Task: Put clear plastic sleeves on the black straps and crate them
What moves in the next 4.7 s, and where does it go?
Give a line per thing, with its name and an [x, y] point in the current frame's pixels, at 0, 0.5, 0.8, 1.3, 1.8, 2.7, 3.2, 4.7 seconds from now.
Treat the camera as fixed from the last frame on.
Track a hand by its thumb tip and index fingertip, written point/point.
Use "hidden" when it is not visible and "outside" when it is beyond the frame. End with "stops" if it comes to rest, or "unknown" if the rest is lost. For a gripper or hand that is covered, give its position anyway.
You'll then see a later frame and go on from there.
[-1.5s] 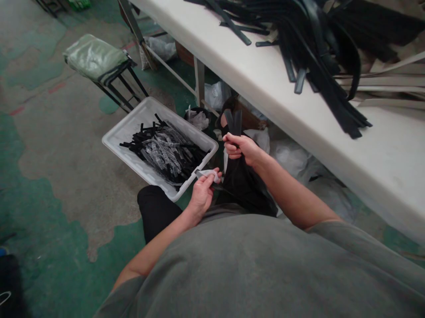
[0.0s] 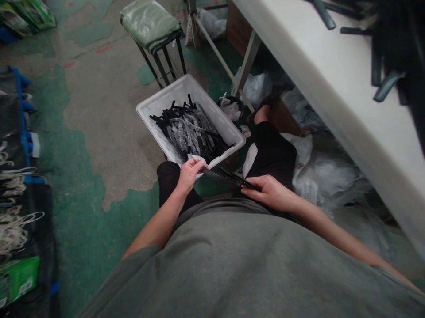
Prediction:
bunch of black straps: [243, 182] [242, 182] [235, 179] [233, 169] [235, 170] [239, 187] [241, 181] [262, 177]
clear plastic sleeve: [197, 160] [196, 163] [204, 165] [204, 154] [205, 156] [190, 158] [199, 163] [205, 183]
black strap: [219, 176] [221, 175] [223, 177] [217, 165] [222, 169] [219, 178] [225, 178] [200, 174]
left hand: [205, 161]/[204, 164] [202, 162]/[198, 161] [215, 170]/[211, 170] [222, 171]/[219, 171] [217, 167]/[214, 168] [211, 175]/[208, 173] [213, 173]/[210, 170] [185, 128]/[188, 126]
right hand: [240, 190]/[242, 195] [241, 188]/[242, 193] [232, 183]/[234, 188] [232, 179]/[234, 183] [229, 178]/[232, 181] [232, 194]/[237, 199] [232, 188]/[238, 195] [251, 185]/[244, 190]

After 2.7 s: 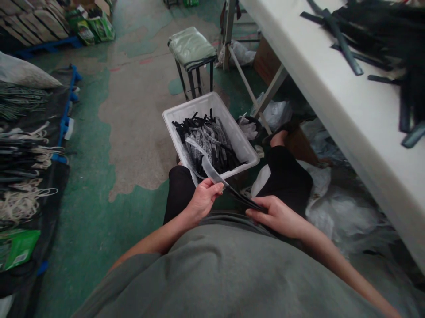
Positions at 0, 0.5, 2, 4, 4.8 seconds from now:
bunch of black straps: [251, 204] [254, 199] [277, 199] [345, 249] [368, 270]
clear plastic sleeve: [209, 167] [216, 174] [218, 193] hidden hidden
black strap: [232, 192] [239, 193] [215, 184] hidden hidden
left hand: [226, 187]/[223, 185] [228, 185]/[225, 182] [208, 139]/[211, 138] unknown
right hand: [244, 210]/[248, 217] [245, 204]/[249, 212] [265, 205]/[256, 209] [328, 241]/[304, 233] [360, 249]/[354, 250]

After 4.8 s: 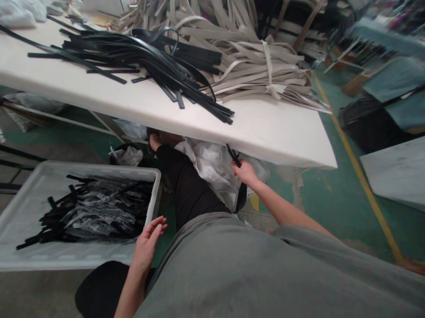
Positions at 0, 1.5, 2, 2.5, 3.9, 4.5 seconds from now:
bunch of black straps: [239, 170] [218, 166] [239, 166] hidden [139, 177] [111, 191]
clear plastic sleeve: hidden [203, 176] [183, 187] [136, 212] [139, 201] [129, 224]
left hand: [162, 224]/[162, 218] [194, 195]/[194, 187] [171, 188]/[173, 192] [132, 215]/[127, 201] outside/[112, 269] [139, 236]/[145, 226]
right hand: [229, 165]/[230, 166] [203, 172]/[209, 177] [231, 161]/[233, 163] unknown

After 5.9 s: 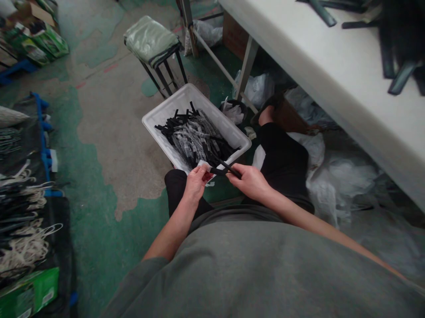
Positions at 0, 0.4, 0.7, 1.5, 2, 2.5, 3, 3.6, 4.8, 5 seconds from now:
bunch of black straps: [232, 170] [228, 170] [227, 168] [228, 162] [252, 166] [242, 167] [264, 180] [268, 146] [270, 174] [258, 177]
clear plastic sleeve: [203, 165] [209, 169] [199, 164] [189, 157] [200, 164] [208, 165] [211, 171] [233, 172] [196, 172] [192, 151]
black strap: [218, 171] [221, 174] [214, 170] [213, 168] [233, 175] [226, 171] [211, 171] [236, 169] [196, 172] [189, 145]
left hand: [206, 164]/[205, 169] [213, 169]/[213, 172] [217, 172]/[217, 175] [215, 170]/[216, 173] [218, 170]/[217, 175] [225, 173]/[223, 177] [155, 137]/[160, 133] [221, 177]/[226, 174] [184, 137]/[187, 145] [174, 127]/[175, 133]
right hand: [228, 175]/[232, 180] [226, 176]/[221, 171] [229, 176]/[222, 165] [230, 173]/[223, 159] [239, 175]/[231, 160] [237, 175]/[229, 159] [253, 188]/[257, 196] [252, 162]/[242, 142] [258, 180]/[249, 178] [250, 184]/[244, 184]

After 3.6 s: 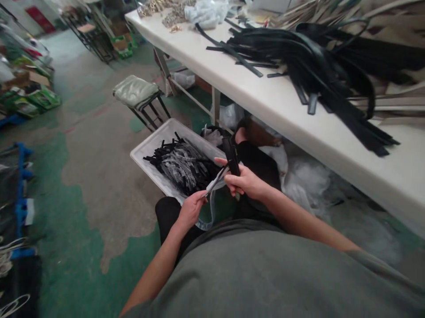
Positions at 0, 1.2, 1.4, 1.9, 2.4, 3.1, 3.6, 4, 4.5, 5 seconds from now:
bunch of black straps: [233, 163] [245, 186] [236, 190] [345, 228] [354, 232] [262, 130] [244, 145] [246, 149] [249, 167] [221, 193]
clear plastic sleeve: [212, 190] [184, 196] [177, 176] hidden hidden hidden hidden hidden hidden hidden
black strap: [214, 186] [184, 196] [174, 171] hidden hidden hidden hidden hidden hidden hidden
clear plastic sleeve: hidden hidden hidden hidden hidden [229, 172] [225, 186] [230, 189] [192, 175] [185, 176]
clear plastic sleeve: hidden hidden hidden hidden hidden hidden [243, 177] [243, 179] [290, 182] [265, 174]
left hand: [205, 196]/[210, 193] [169, 164]/[173, 171] [158, 157]/[160, 162] [189, 186]/[188, 185] [210, 198]/[208, 195] unknown
right hand: [222, 178]/[215, 162] [235, 193]/[230, 192] [230, 197]/[226, 199] [333, 235]/[344, 251] [336, 233]/[340, 242] [246, 152]/[242, 161] [232, 160]/[235, 164] [235, 162]/[238, 166] [245, 166]/[240, 173] [221, 202]/[228, 208]

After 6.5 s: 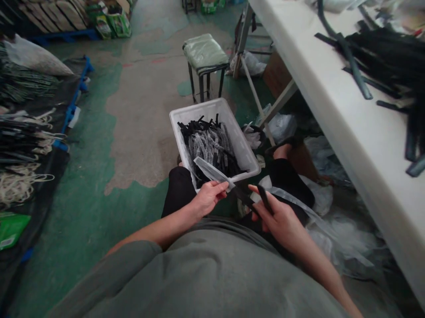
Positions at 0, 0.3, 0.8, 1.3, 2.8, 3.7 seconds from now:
bunch of black straps: [266, 201] [264, 201] [245, 186] [255, 195] [263, 193] [276, 204]
clear plastic sleeve: [212, 171] [208, 173] [215, 177] [215, 173] [239, 184] [238, 203]
black strap: [244, 197] [239, 197] [233, 187] [239, 192] [240, 181] [247, 205]
clear plastic sleeve: [296, 201] [290, 202] [291, 202] [297, 204] [317, 207] [287, 185]
left hand: [231, 184]/[227, 188] [227, 183]/[223, 187] [233, 188]/[231, 191] [229, 182]/[224, 185] [227, 184]/[232, 181] [239, 203]/[242, 202]
right hand: [250, 200]/[246, 184] [245, 200]/[240, 183] [241, 195]/[237, 180] [245, 197]/[239, 181] [252, 197]/[248, 181] [262, 205]/[258, 207]

